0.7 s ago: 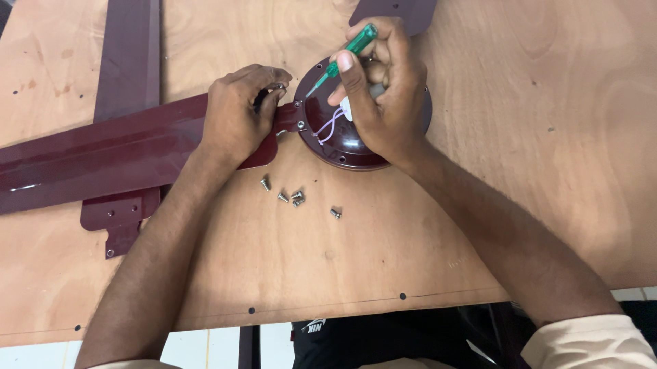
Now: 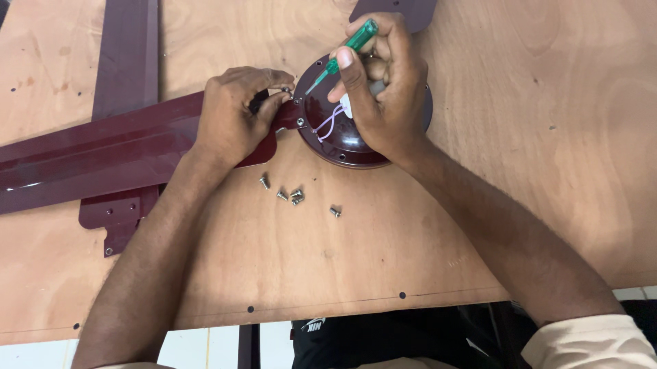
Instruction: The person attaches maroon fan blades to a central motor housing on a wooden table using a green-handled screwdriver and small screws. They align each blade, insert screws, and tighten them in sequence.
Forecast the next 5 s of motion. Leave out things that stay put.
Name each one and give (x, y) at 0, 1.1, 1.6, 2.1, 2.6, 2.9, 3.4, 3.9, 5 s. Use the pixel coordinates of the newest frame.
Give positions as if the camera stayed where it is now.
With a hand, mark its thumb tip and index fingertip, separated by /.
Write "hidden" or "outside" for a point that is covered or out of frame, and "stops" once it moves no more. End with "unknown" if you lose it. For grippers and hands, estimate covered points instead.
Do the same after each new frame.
green-handled screwdriver: (340, 58) (302, 49) (295, 58) (278, 55) (280, 61) (277, 58) (279, 58) (285, 55) (285, 57)
right hand: (343, 51)/(354, 36) (302, 49)/(312, 17) (287, 61)/(289, 19) (254, 56)/(260, 21) (259, 66)/(258, 27) (270, 67)/(249, 15) (272, 67)/(252, 15) (270, 62)/(267, 12) (270, 61)/(256, 20)

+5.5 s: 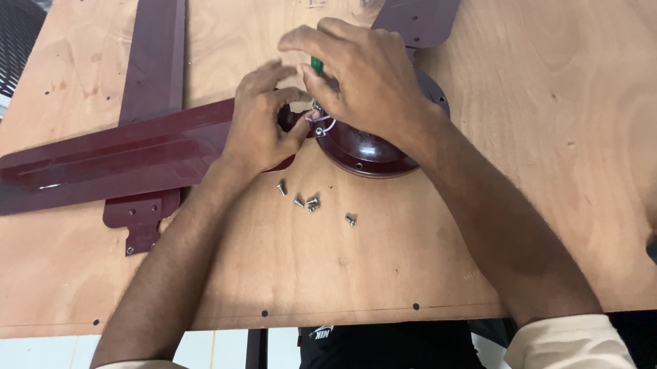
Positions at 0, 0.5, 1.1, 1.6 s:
left hand: (309, 120)/(306, 103) (294, 109)/(300, 102) (295, 110)/(303, 102) (301, 108)/(304, 102)
right hand: (305, 67)/(283, 39) (307, 73)/(280, 28) (291, 79)/(287, 29) (298, 74)/(296, 52)

